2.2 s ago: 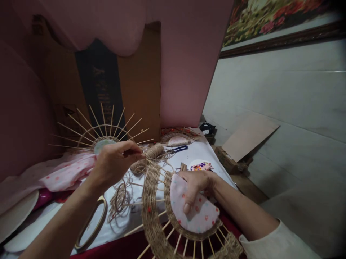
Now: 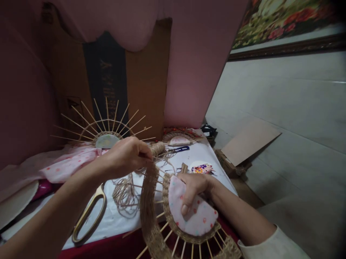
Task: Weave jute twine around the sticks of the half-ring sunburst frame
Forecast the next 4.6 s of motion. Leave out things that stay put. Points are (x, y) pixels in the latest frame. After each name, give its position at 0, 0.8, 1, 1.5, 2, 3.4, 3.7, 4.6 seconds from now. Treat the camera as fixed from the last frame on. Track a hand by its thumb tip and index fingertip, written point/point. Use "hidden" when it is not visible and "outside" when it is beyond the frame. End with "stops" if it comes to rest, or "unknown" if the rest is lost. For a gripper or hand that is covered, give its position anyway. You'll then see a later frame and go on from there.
jute-woven half-ring sunburst frame with pink fabric centre: (174, 214) (178, 204) (178, 205) (179, 204) (178, 202) (176, 203) stops
loose jute twine strand: (126, 193) (127, 191) (127, 193) (127, 194) (129, 194) (131, 202) stops
left hand: (154, 163)/(152, 165) (146, 151)/(146, 154) (145, 152)/(148, 151) (153, 160)/(154, 158) (152, 156)/(154, 154) (145, 162)/(148, 162) (147, 162)/(149, 164) (143, 164)/(154, 154)
right hand: (186, 217)/(179, 208) (193, 208)/(182, 198) (193, 209)/(182, 199) (195, 209)/(183, 198) (190, 203)/(182, 193) (184, 203)/(181, 193) (184, 203)/(180, 193) (184, 207)/(181, 196)

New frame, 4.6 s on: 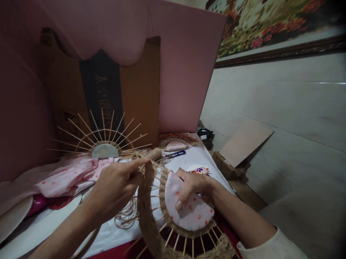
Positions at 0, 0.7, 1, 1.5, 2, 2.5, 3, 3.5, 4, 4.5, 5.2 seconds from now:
jute-woven half-ring sunburst frame with pink fabric centre: (172, 210) (174, 203) (174, 203) (173, 205) (177, 208) (178, 205) (177, 203) (175, 202) (176, 201) (179, 198) (180, 194)
loose jute twine strand: (128, 212) (127, 212) (128, 212) (126, 210) (126, 208) (125, 206) (125, 205) (131, 216) (133, 214) (128, 210) (126, 205)
left hand: (139, 171)/(150, 161) (138, 167)/(140, 167) stops
right hand: (180, 212)/(177, 201) (181, 198)/(179, 191) (182, 198)/(180, 190) (182, 203)/(177, 195) (192, 211)/(181, 201) (190, 205)/(180, 197) (186, 199)/(180, 192) (183, 196)/(180, 190) (184, 191)/(179, 185) (188, 189)/(182, 184) (189, 183)/(180, 179)

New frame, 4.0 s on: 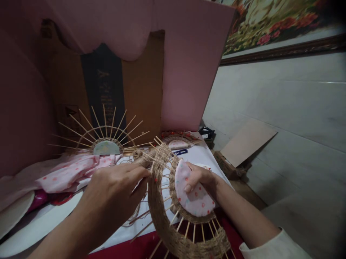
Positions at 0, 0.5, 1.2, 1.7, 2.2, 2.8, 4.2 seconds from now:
jute-woven half-ring sunburst frame with pink fabric centre: (178, 200) (181, 197) (183, 194) (179, 190) (179, 191) (181, 187) (181, 181)
loose jute twine strand: (135, 213) (130, 208) (128, 204) (132, 209) (136, 214) hidden (136, 219)
left hand: (144, 178)/(147, 180) (145, 178)/(151, 182) (156, 178)/(160, 181) unknown
right hand: (186, 191)/(181, 184) (191, 189)/(184, 183) (192, 182)/(183, 178) (187, 178)/(181, 174) (186, 178)/(182, 173) (189, 172)/(183, 169) (188, 165)/(184, 164)

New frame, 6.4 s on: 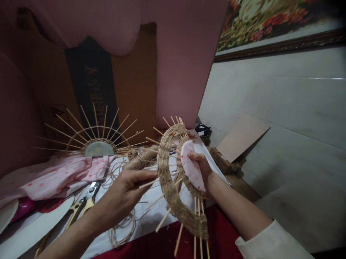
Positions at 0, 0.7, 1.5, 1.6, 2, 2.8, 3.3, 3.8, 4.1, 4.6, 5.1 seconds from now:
jute-woven half-ring sunburst frame with pink fabric centre: (180, 176) (176, 169) (177, 165) (178, 164) (183, 163) (178, 162) (178, 162) (176, 159) (178, 157) (180, 155) (180, 155)
loose jute twine strand: (123, 227) (116, 172) (117, 174) (117, 173) (118, 169) (117, 172) (119, 166) (117, 173) (117, 174) (116, 176) (116, 178)
left hand: (156, 181)/(165, 181) (146, 188)/(153, 188) (150, 192)/(158, 195) (151, 189)/(157, 195) (142, 186)/(156, 183) (151, 187)/(157, 186) (150, 177)/(151, 176) (156, 183)/(158, 186) (153, 185)/(158, 186) (152, 185)/(160, 186) (156, 182)/(163, 179)
right hand: (188, 156)/(181, 157) (186, 153)/(183, 153) (188, 149)/(185, 150) (189, 148)/(186, 149) (192, 146)/(188, 147) (190, 146)/(187, 147) (190, 147)/(187, 147) (188, 147)/(186, 147) (191, 145)/(189, 146) (193, 143)/(189, 145) (192, 143)/(186, 147)

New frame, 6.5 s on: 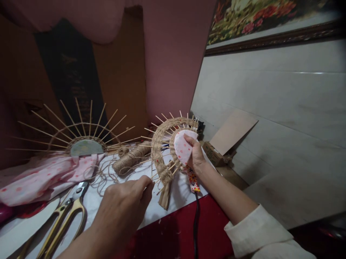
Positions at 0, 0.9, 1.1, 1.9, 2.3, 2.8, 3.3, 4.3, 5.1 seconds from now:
jute-woven half-ring sunburst frame with pink fabric centre: (172, 146) (173, 144) (177, 144) (174, 146) (173, 142) (173, 143) (169, 147) (167, 143) (136, 146)
loose jute twine strand: (105, 177) (108, 181) (108, 178) (109, 182) (107, 178) (107, 174) (108, 173) (129, 196) (119, 203)
left hand: (147, 184)/(147, 193) (152, 191)/(159, 189) (149, 191)/(159, 185) (147, 187)/(159, 180) (149, 186)/(154, 185) (147, 180)/(148, 180) (146, 182)/(149, 178) (137, 165)/(133, 162) (100, 163)/(99, 163)
right hand: (185, 137)/(182, 137) (186, 136)/(183, 137) (188, 134)/(186, 134) (186, 137)/(182, 137) (187, 135)/(187, 134) (185, 136)/(183, 136) (180, 140)/(177, 140) (178, 142)/(176, 140) (152, 159)/(149, 159)

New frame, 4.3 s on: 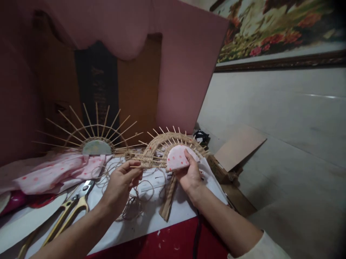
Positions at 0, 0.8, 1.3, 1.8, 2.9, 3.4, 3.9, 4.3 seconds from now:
jute-woven half-ring sunburst frame with pink fabric centre: (173, 151) (145, 151) (141, 148) (140, 149) (139, 149) (138, 152) (137, 152) (135, 150)
loose jute twine strand: (134, 199) (122, 205) stops
left hand: (144, 169)/(141, 165) (110, 163)/(109, 162) unknown
right hand: (184, 151)/(182, 149) (158, 165)/(155, 164) (165, 164)/(170, 160) (164, 166)/(169, 163) (164, 167)/(168, 162) (164, 168)/(165, 163) (163, 170)/(164, 166) (162, 171)/(163, 167)

